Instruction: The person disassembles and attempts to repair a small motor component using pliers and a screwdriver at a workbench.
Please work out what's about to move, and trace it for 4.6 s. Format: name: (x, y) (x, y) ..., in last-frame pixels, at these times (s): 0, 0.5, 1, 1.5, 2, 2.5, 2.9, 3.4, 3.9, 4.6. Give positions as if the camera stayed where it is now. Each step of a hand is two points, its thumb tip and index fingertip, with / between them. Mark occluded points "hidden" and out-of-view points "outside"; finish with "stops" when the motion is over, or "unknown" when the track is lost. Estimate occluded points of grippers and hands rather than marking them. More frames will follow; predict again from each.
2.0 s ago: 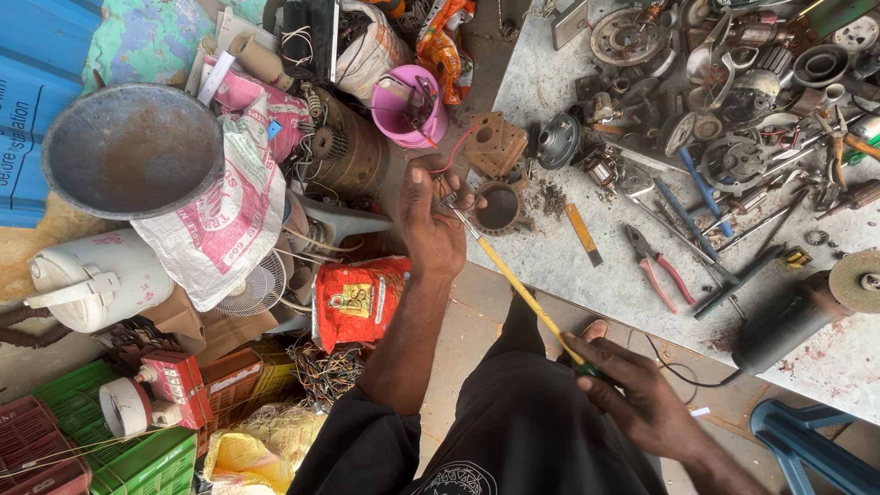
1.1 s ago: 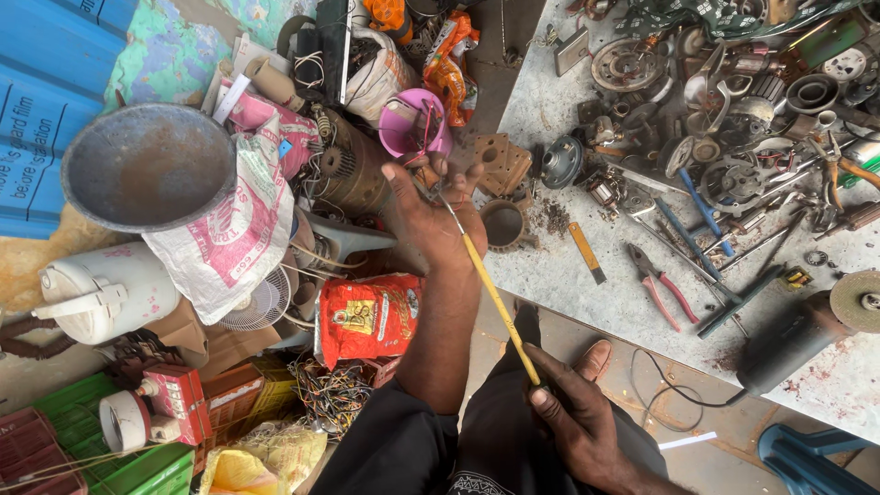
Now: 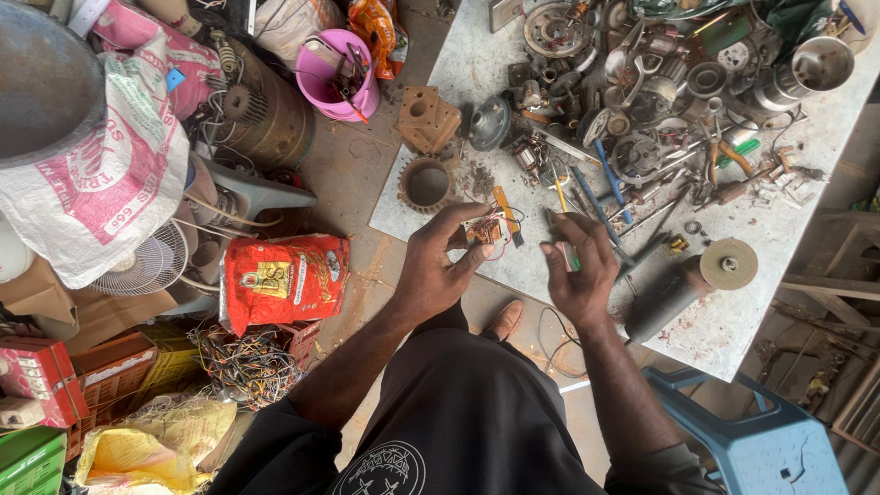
small motor component with red wires: (481, 231) (497, 236) (449, 247) (436, 235) (436, 205) (441, 205) (440, 204) (444, 204) (433, 198) (433, 193)
long yellow screwdriver with green handle: (565, 213) (570, 219) (569, 212) (570, 208) (527, 278) (509, 299) (508, 313) (512, 317) (501, 307) (503, 299)
left hand: (493, 247)/(488, 208) (497, 260)/(494, 219) (436, 228)/(452, 230) (422, 222)/(443, 223) (422, 191)/(437, 181) (425, 190)/(442, 178) (426, 191)/(445, 187) (433, 190)/(455, 187) (408, 183)/(436, 173) (403, 179)/(423, 164)
right hand: (543, 242)/(560, 218) (501, 246)/(513, 216) (572, 249)/(577, 239) (570, 241)/(580, 238) (541, 335)/(542, 306) (540, 370)/(540, 329) (550, 380)/(539, 342) (552, 393)/(542, 353) (545, 392)/(537, 352) (550, 383)/(540, 342)

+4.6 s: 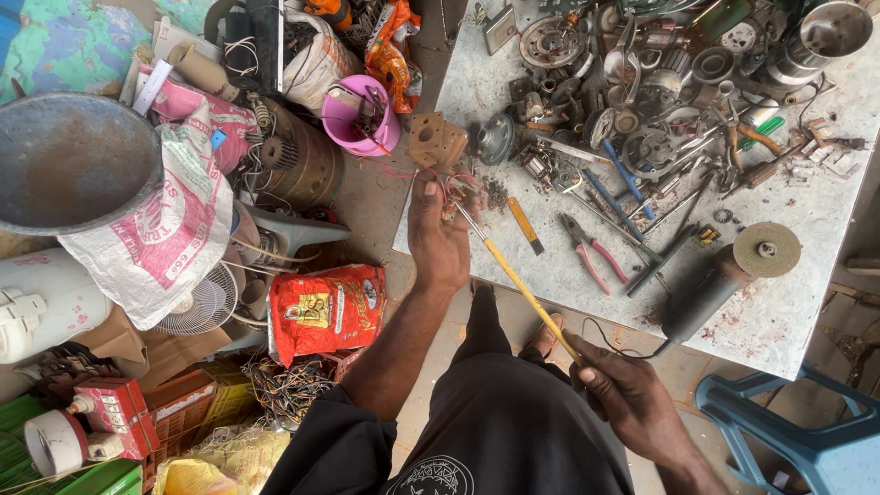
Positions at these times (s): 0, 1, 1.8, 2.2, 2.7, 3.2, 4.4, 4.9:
small motor component with red wires: (452, 197) (452, 197) (425, 202) (433, 204) (425, 201) (408, 194) (420, 204) (425, 193)
long yellow screwdriver with green handle: (528, 296) (524, 297) (504, 307) (512, 306) (496, 307) (489, 298) (507, 300) (502, 298)
left hand: (425, 186)/(442, 172) (432, 185)/(453, 172) (391, 198)/(413, 181) (403, 192)/(432, 178) (400, 200)/(421, 180) (382, 200)/(397, 174) (389, 196)/(420, 181) (397, 194)/(414, 169)
right hand: (581, 373)/(568, 335) (584, 381)/(570, 346) (562, 385)/(546, 342) (570, 389)/(553, 349) (548, 394)/(536, 355) (547, 379)/(532, 343) (578, 387)/(559, 349) (560, 381)/(547, 348)

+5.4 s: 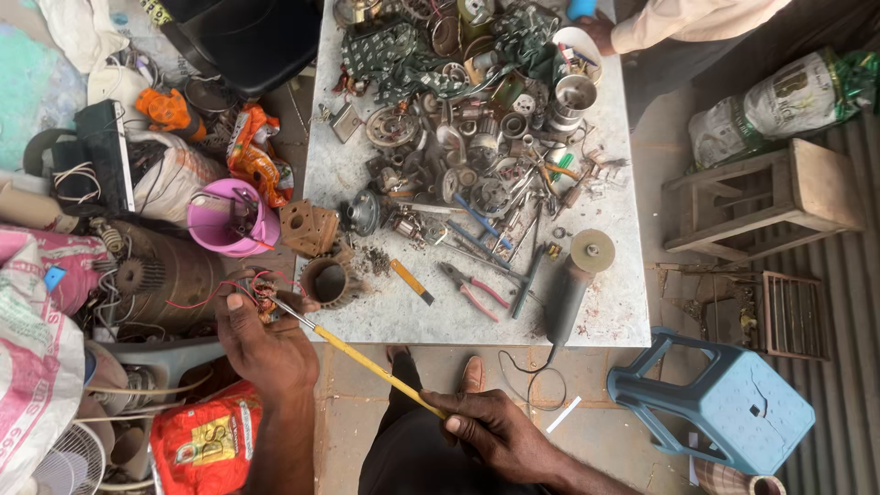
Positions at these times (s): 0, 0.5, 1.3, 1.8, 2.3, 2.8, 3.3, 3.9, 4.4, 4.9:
small motor component with red wires: (259, 294) (324, 290) (287, 338) (293, 333) (283, 342) (291, 344) (284, 347) (373, 367) (375, 386) (377, 380)
long yellow screwdriver with green handle: (371, 366) (445, 339) (436, 356) (435, 364) (432, 367) (439, 370) (440, 368) (461, 422) (452, 424) (452, 421)
left hand: (229, 297)/(241, 270) (343, 304)/(315, 267) (312, 354)/(285, 313) (320, 350)/(288, 303) (302, 359)/(275, 312) (320, 359)/(278, 324) (312, 358)/(274, 332) (394, 389)/(372, 341) (343, 387)/(378, 360) (341, 380)/(376, 355)
right hand: (447, 419)/(423, 393) (521, 397)/(502, 370) (501, 414)/(483, 383) (493, 415)/(480, 386) (493, 419)/(481, 391) (500, 423)/(490, 396) (498, 421)/(487, 390) (431, 393)/(420, 409) (429, 410)/(431, 433) (429, 402)/(431, 427)

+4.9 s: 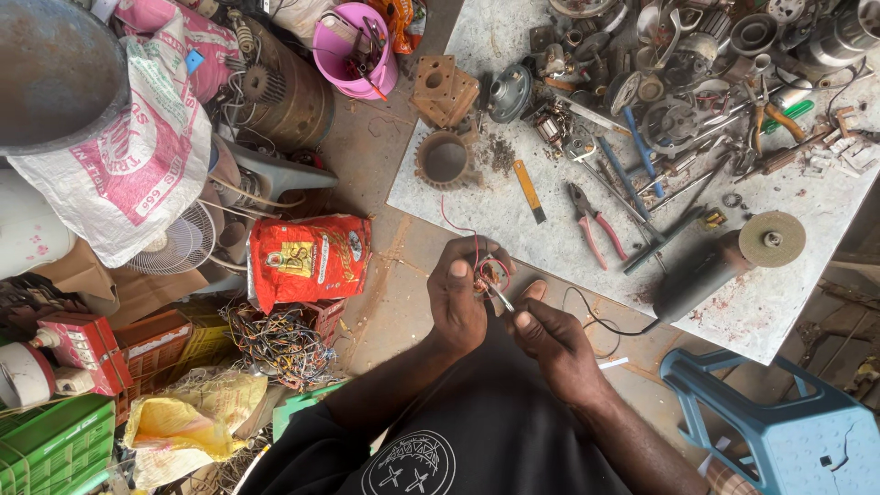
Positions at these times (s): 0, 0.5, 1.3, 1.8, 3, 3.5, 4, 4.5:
small motor component with red wires: (485, 275) (483, 268) (443, 285) (468, 273) (465, 273) (486, 251) (531, 231) (546, 221)
long yellow screwdriver with green handle: (536, 341) (532, 339) (635, 345) (523, 337) (524, 340) (647, 284) (618, 291) (587, 276)
left hand: (452, 260)/(489, 249) (447, 255)/(487, 243) (471, 304)/(457, 250) (494, 304)/(480, 239) (486, 301)/(473, 247) (487, 257)/(491, 236) (546, 232)/(539, 220) (552, 234)/(552, 206)
right hand: (521, 314)/(511, 337) (515, 313)/(507, 332) (659, 266)/(632, 288) (509, 309)/(501, 332) (505, 315)/(500, 336) (626, 278)/(612, 276) (602, 327)/(611, 312) (595, 324)/(602, 305)

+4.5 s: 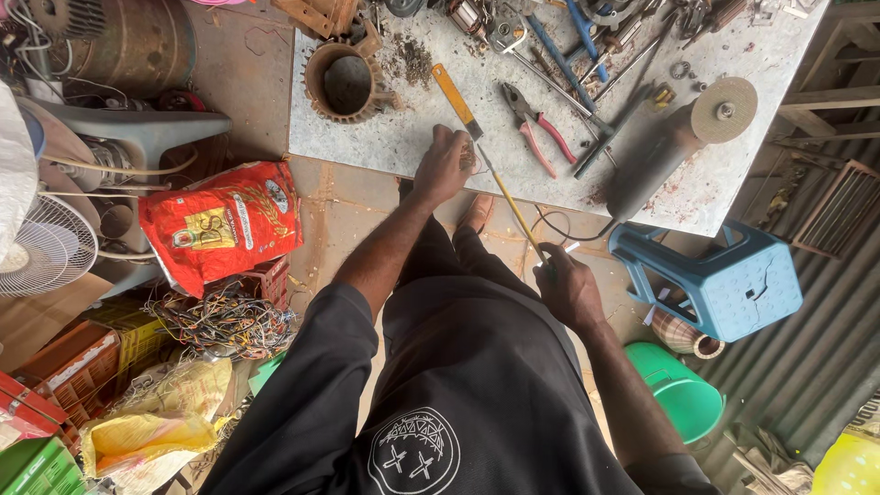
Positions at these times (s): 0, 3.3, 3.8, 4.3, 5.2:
small motor component with red wires: (465, 154) (431, 144) stops
long yellow screwdriver with green handle: (520, 220) (448, 103) stops
left hand: (474, 169)/(466, 138) outside outside (426, 480)/(452, 450) (418, 190)/(407, 158)

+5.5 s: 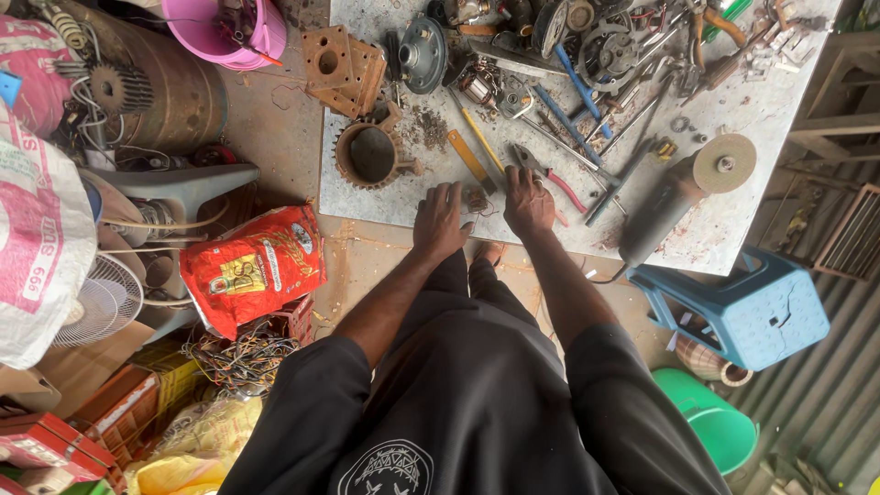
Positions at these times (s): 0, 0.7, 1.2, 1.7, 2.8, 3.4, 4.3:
small motor component with red wires: (476, 199) (465, 194) (466, 187) (472, 188) (474, 176) (478, 174) (488, 145)
long yellow screwdriver with green handle: (485, 147) (516, 259) (511, 285) (516, 287) (515, 282) (515, 277) (510, 268)
left hand: (472, 226)/(461, 182) (470, 209)/(470, 182) (470, 208)/(475, 166) (464, 194)/(487, 172) (469, 190)/(485, 161) (490, 202)/(494, 147) (499, 172)/(492, 114)
right hand: (514, 195)/(512, 176) (527, 312)/(536, 295) (522, 339)/(537, 316) (526, 342)/(538, 318) (529, 340)/(541, 314) (524, 337)/(537, 311) (503, 331)/(517, 305)

